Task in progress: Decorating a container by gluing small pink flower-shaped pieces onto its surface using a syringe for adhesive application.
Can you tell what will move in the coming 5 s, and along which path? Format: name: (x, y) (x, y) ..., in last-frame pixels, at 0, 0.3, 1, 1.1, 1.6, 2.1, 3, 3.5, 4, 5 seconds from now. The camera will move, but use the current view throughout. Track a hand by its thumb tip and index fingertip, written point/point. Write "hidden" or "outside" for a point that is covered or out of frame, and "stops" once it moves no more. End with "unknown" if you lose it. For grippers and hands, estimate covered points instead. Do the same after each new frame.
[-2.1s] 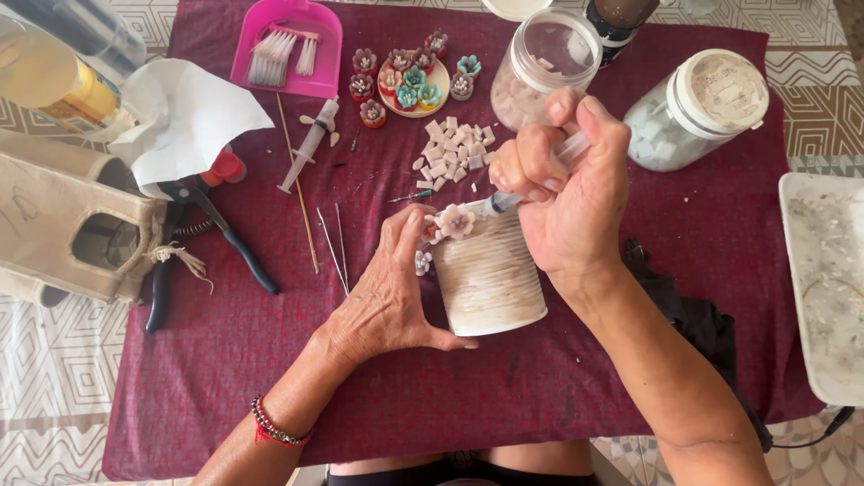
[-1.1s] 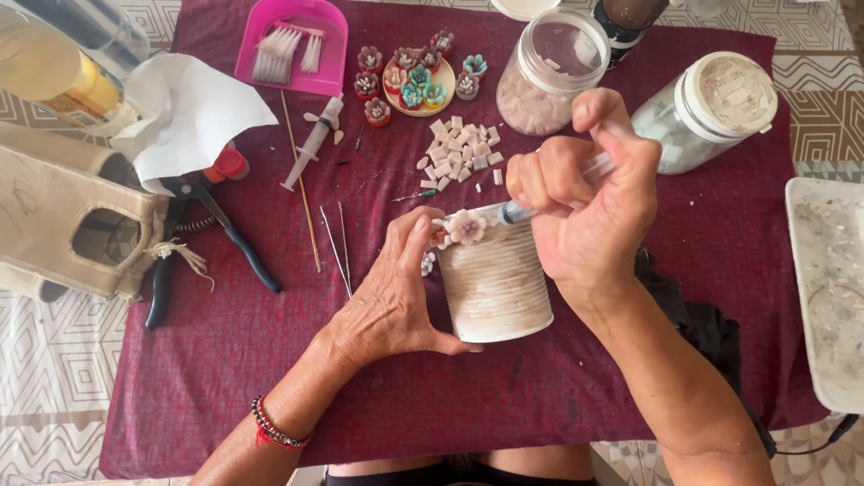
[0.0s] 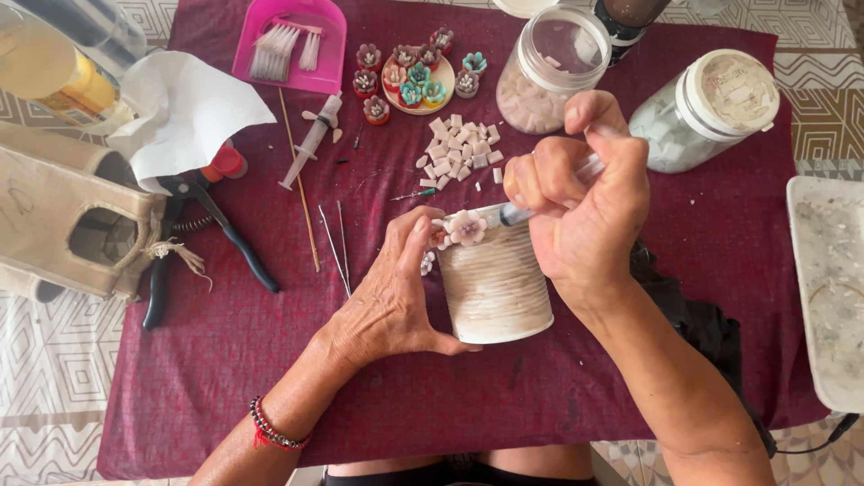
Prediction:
clear syringe with black plunger seal: (553, 189) (557, 188) (556, 177) (557, 177) (569, 177) (553, 186) (548, 163) (564, 156) (558, 132) (607, 119)
white paper tissue: (186, 112) (186, 112) (186, 112) (186, 112) (186, 112) (186, 112) (186, 112) (186, 112) (183, 112) (404, 158)
left hand: (483, 352)/(435, 219) (479, 350)/(431, 219) (477, 350)/(436, 219) (476, 347)/(430, 217) (477, 348)/(432, 217) (477, 348)/(431, 213) (464, 356)/(406, 191) (340, 210)/(304, 136) (225, 173)/(183, 153) (405, 154)/(386, 175)
right hand: (591, 129)/(572, 132) (597, 125)/(580, 130) (604, 114)/(578, 124) (607, 113)/(578, 122) (628, 113)/(593, 127) (604, 136)/(568, 134) (595, 101)/(567, 117) (644, 83)/(597, 110) (619, 92)/(605, 70) (715, 73)/(668, 36)

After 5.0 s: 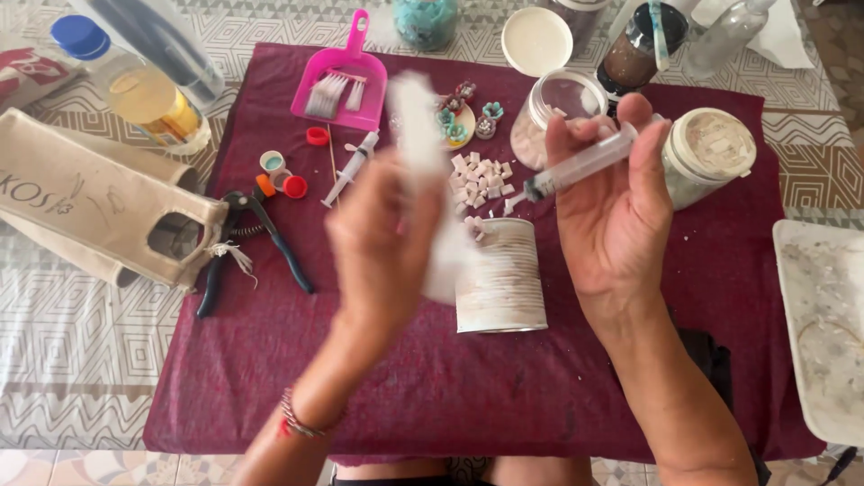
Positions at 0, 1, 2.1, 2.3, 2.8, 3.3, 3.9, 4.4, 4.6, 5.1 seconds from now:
clear syringe with black plunger seal: (585, 163) (619, 173) (594, 177) (593, 174) (576, 195) (573, 194) (605, 179) (553, 191) (538, 196) (545, 202)
white paper tissue: (428, 182) (553, 239) (527, 233) (528, 226) (534, 246) (541, 276) (353, 147) (259, 80) (278, 103) (270, 110)
left hand: (428, 182)/(412, 198) (516, 233)/(514, 230) (502, 223)/(491, 209) (496, 219)/(510, 206) (508, 255)/(533, 247) (515, 259)/(522, 256) (321, 140)/(333, 143) (275, 109)/(276, 111) (281, 144)/(282, 131) (379, 230)/(391, 205)
right hand: (662, 133)/(628, 105) (675, 155)/(635, 129) (676, 156)/(641, 128) (660, 159)/(626, 134) (629, 148)/(583, 156) (621, 148)/(572, 156) (670, 150)/(627, 129) (610, 150)/(542, 171) (568, 156)/(534, 168) (580, 162)/(557, 154)

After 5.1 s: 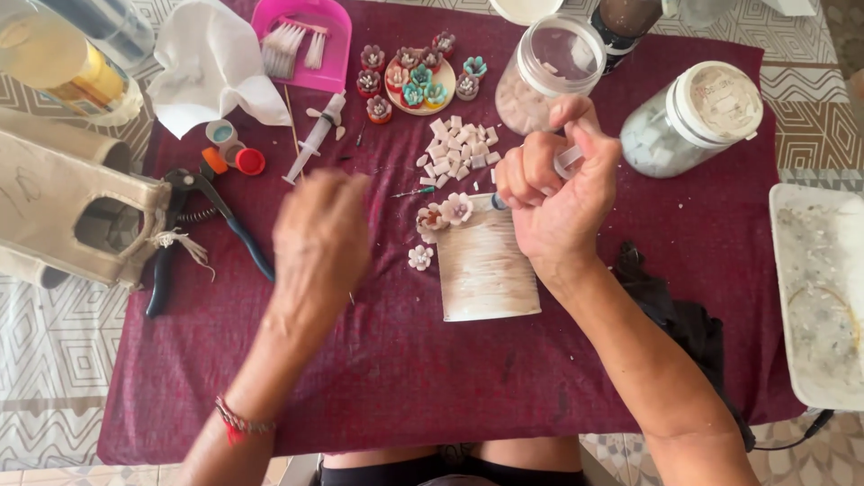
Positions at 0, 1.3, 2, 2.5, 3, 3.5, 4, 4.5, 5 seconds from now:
clear syringe with black plunger seal: (543, 175) (563, 203) hidden hidden (554, 223) stops
small pale pink flower piece: (420, 257) (426, 214) (506, 172) (486, 188) (503, 205) (500, 215) (495, 218) stops
left hand: (352, 209)/(364, 181) (413, 221)/(414, 196) (457, 251)/(410, 139) (466, 356)/(402, 181) (468, 358)/(423, 194) (475, 361)/(426, 201) (474, 362)/(430, 204) (476, 363)/(444, 208) (476, 362)/(467, 219)
right hand: (583, 128)/(557, 118) (542, 204)/(554, 184) (515, 181)/(517, 168) (493, 196)/(490, 188) (508, 208)/(510, 206) (502, 221)/(507, 218) (499, 226)/(495, 217) (496, 226)/(491, 218) (498, 226)/(487, 217)

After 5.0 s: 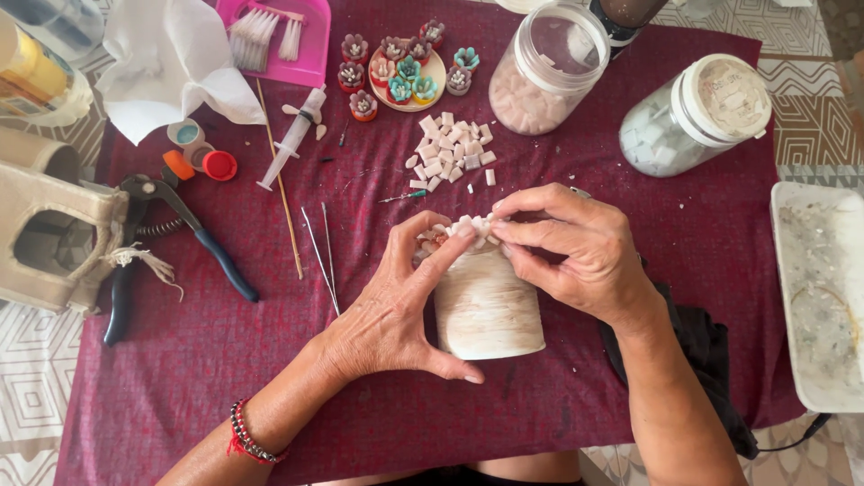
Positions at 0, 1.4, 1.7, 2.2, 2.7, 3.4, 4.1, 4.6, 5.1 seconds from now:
left hand: (479, 386)/(467, 231) (479, 382)/(469, 234) (480, 382)/(470, 232) (480, 381)/(469, 231) (479, 380)/(468, 232) (479, 380)/(467, 233) (479, 379)/(468, 235) (480, 380)/(468, 234) (465, 388)/(430, 205)
right hand: (502, 238)/(490, 229) (507, 237)/(492, 231) (505, 237)/(491, 231) (506, 239)/(490, 231) (505, 239)/(490, 232) (528, 227)/(511, 206) (510, 241)/(499, 235) (509, 242)/(499, 235) (532, 230)/(505, 194)

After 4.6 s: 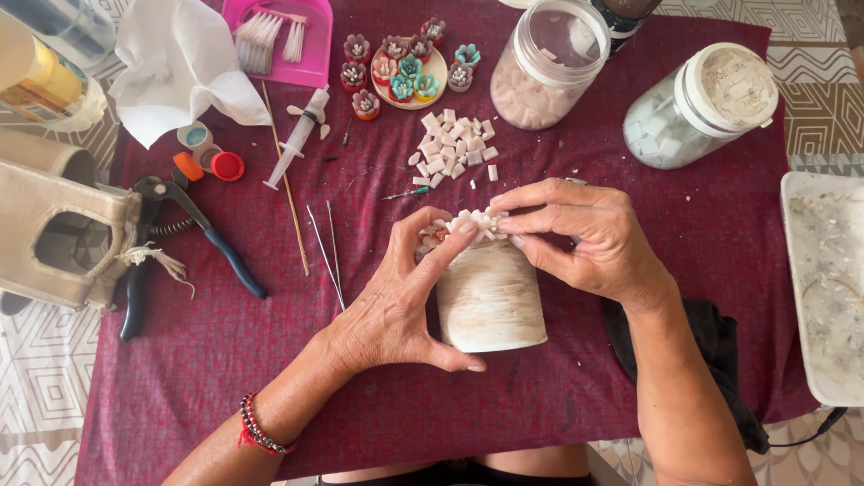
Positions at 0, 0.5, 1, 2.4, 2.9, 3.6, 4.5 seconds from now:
white ribbed tin can: (490, 285) (489, 282) (458, 252) (248, 30) (269, 36) (253, 40) (253, 40)
clear syringe with black plunger seal: (577, 230) (577, 230) (577, 230) (577, 230) (577, 230) (551, 210) (416, 214)
small pale pink flower piece: (494, 223) (495, 222) (486, 187) outside (305, 18) (295, 15) (295, 15)
left hand: (484, 373)/(469, 229) (469, 381)/(432, 201) (395, 295)/(309, 183) (258, 112)/outside (254, 106)/outside (343, 122)/(278, 44) (426, 228)/(444, 208)
right hand: (511, 236)/(500, 229) (534, 224)/(507, 189) (519, 237)/(512, 235) (460, 240)/(451, 223) (454, 249)/(445, 242) (557, 169)/(558, 147) (451, 242)/(462, 245)

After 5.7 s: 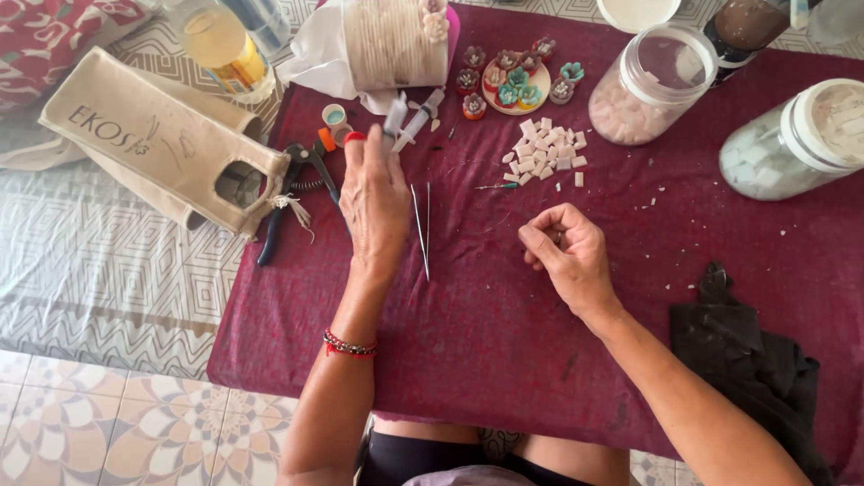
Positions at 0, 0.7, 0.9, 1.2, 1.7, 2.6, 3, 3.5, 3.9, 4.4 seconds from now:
clear syringe with black plunger seal: (393, 126) (406, 158) (405, 130) (455, 154) (475, 163) (471, 164) (460, 169) (461, 171) (455, 171) (448, 171)
left hand: (393, 156)/(377, 129) (403, 187)/(392, 170) (415, 161)/(404, 147) (475, 177)/(468, 155) (499, 194)/(494, 163) (498, 192)/(496, 165) (480, 180)/(479, 163) (478, 182)/(480, 168) (468, 180)/(476, 174) (457, 173)/(468, 166)
right hand: (524, 231)/(531, 233) (521, 231)/(526, 222) (488, 248)/(489, 239) (471, 216)/(482, 190) (496, 211)/(489, 223) (492, 207)/(490, 234) (491, 202)/(510, 246) (489, 205)/(512, 250) (483, 205)/(510, 251) (497, 199)/(517, 242)

